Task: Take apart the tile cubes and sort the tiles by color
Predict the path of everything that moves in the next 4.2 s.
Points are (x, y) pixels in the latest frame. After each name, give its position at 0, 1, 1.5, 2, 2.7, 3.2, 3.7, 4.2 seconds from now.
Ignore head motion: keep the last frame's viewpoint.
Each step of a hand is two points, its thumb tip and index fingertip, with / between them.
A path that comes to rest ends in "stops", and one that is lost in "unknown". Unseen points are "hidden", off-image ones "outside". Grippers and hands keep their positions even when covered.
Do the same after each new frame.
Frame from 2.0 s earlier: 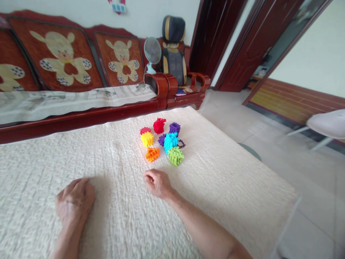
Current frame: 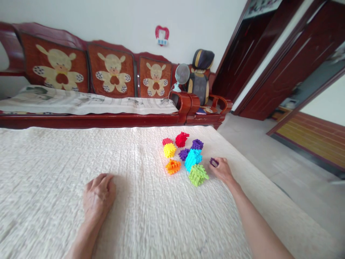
purple square frame tile: (214, 163) (163, 136) (163, 139) (136, 162) (145, 190) (142, 186) (139, 191) (135, 192)
small red tile stack: (167, 142) (166, 144) (155, 151) (139, 162) (147, 188) (144, 186) (143, 191) (140, 190)
left hand: (111, 180)/(113, 177) (110, 181)/(115, 177) (111, 181)/(115, 177) (114, 175)/(114, 169) (146, 196)/(144, 174) (145, 192)/(144, 175) (142, 185)/(142, 180) (143, 195)/(144, 177)
right hand: (209, 164)/(211, 160) (162, 146)/(165, 139) (164, 148)/(164, 141) (140, 165)/(137, 156) (149, 201)/(150, 175) (144, 198)/(144, 179) (138, 203)/(140, 184) (152, 196)/(145, 180)

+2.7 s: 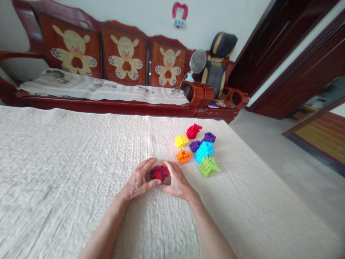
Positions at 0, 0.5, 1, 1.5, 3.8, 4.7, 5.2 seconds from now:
purple square frame tile: (157, 174) (155, 171) (153, 175) (150, 174) hidden hidden (158, 157)
small red tile stack: (160, 173) (157, 171) (156, 175) (153, 174) (163, 174) (67, 178) (159, 158)
green tile stack: (208, 167) (208, 167) (208, 167) (208, 167) (172, 172) (67, 173) (42, 184)
left hand: (159, 179)/(157, 160) (157, 176)/(156, 161) (155, 170)/(154, 165) (155, 178)/(156, 162) (171, 181)/(164, 171) (67, 180)/(65, 171) (160, 158)/(160, 149)
right hand: (160, 184)/(162, 161) (156, 181)/(157, 164) (150, 185)/(153, 168) (163, 180)/(158, 166) unknown

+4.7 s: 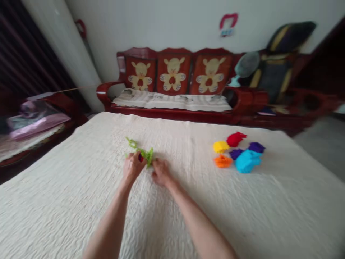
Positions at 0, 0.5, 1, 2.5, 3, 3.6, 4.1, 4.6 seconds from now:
purple square frame tile: hidden (198, 157) (225, 159) (147, 149) (205, 152) hidden hidden hidden
small red tile stack: (141, 158) (198, 158) hidden hidden hidden (214, 150) hidden hidden
green tile stack: (142, 154) (134, 157) stops
light blue tile stack: (247, 161) (247, 161) (248, 162) (149, 156) stops
orange tile stack: (223, 161) (223, 161) (225, 165) (159, 154) (156, 140) stops
yellow tile stack: (220, 147) (220, 147) (220, 147) (220, 147) (220, 147) (221, 151) (166, 151) (145, 146)
small purple tile stack: (236, 153) (236, 153) (236, 153) (236, 153) (236, 153) (226, 165) (174, 177) (169, 178)
large purple tile stack: (256, 147) (256, 147) (256, 147) (256, 147) (256, 147) (235, 152) (174, 150) (146, 154)
left hand: (140, 159)/(139, 153) (199, 159)/(199, 152) (226, 163)/(226, 158) (151, 150)/(148, 145) (206, 156)/(208, 147) (210, 151)/(206, 147) (167, 154)/(167, 145) (134, 146)/(130, 139)
right hand: (156, 173)/(152, 163) (259, 150)/(255, 147) (241, 165)/(248, 158) (170, 152)/(170, 139) (265, 145)/(270, 145) (230, 151)/(235, 146) (173, 151)/(175, 144) (159, 147)/(155, 141)

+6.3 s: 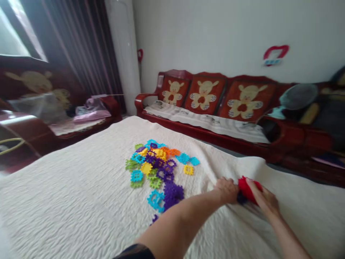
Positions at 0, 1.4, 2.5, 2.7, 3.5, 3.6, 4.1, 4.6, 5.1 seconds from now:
small purple tile stack: (173, 194) (173, 194) (173, 194) (173, 194) (173, 194) (173, 194) (173, 194) (173, 194) (162, 201)
large red tile stack: (249, 189) (194, 166) (177, 168) (172, 163) (166, 151) stops
pile of mixed colored tiles: hidden hidden (165, 173) (164, 174) (161, 169) (162, 169) (161, 170) (155, 166) (150, 165)
left hand: (247, 203)/(239, 191) (191, 167)/(188, 163) (184, 174)/(185, 167) (169, 164)/(171, 158) (137, 149)/(140, 146) (133, 146)/(136, 143) (130, 145)/(133, 139) (152, 168)/(156, 163) (153, 194)/(160, 185)
right hand: (251, 180)/(253, 189) (211, 161)/(212, 158) (186, 173)/(184, 169) (182, 173)/(181, 170) (184, 173)/(185, 172) (184, 173)/(184, 172) (185, 174)/(186, 173) (182, 180)/(183, 173) (157, 214)/(165, 190)

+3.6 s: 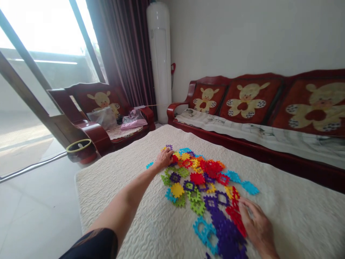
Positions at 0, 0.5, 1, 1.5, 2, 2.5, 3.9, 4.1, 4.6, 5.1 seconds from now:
small purple tile stack: (228, 232) (228, 232) (228, 232) (212, 233) (203, 198) hidden hidden hidden hidden hidden
pile of mixed colored tiles: (205, 189) (205, 190) (199, 186) (194, 184) (192, 174) (189, 172) (186, 169) (184, 168) stops
left hand: (174, 157)/(176, 154) (171, 155)/(173, 150) (197, 187)/(201, 182) (202, 222)/(209, 212) (197, 188)/(201, 180) (201, 188)/(205, 181) (189, 191)/(193, 183) (184, 186)/(188, 179) (214, 204)/(215, 195) (182, 176)/(185, 169)
right hand: (241, 204)/(239, 200) (242, 204)/(241, 202) (241, 214)/(238, 203) (208, 251)/(217, 221) (209, 188)/(210, 174) (219, 171)/(220, 168) (217, 203)/(216, 197) (217, 203)/(216, 199) (223, 206)/(218, 198) (222, 205)/(217, 200)

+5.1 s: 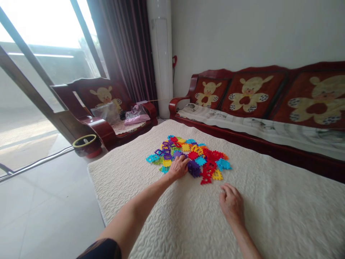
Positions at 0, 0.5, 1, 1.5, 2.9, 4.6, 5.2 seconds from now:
handful of red and purple tiles: hidden hidden hidden hidden (203, 196) (174, 146) hidden
left hand: (187, 166)/(190, 160) (174, 158)/(177, 152) (161, 150)/(159, 146) (165, 151)/(163, 146) (207, 203)/(210, 187) (178, 151)/(175, 143) (170, 141)/(167, 140)
right hand: (224, 191)/(219, 187) (223, 191)/(219, 186) (223, 192)/(220, 186) (214, 155)/(219, 154) (210, 194)/(208, 188) (214, 166)/(215, 161) (202, 150)/(204, 148)

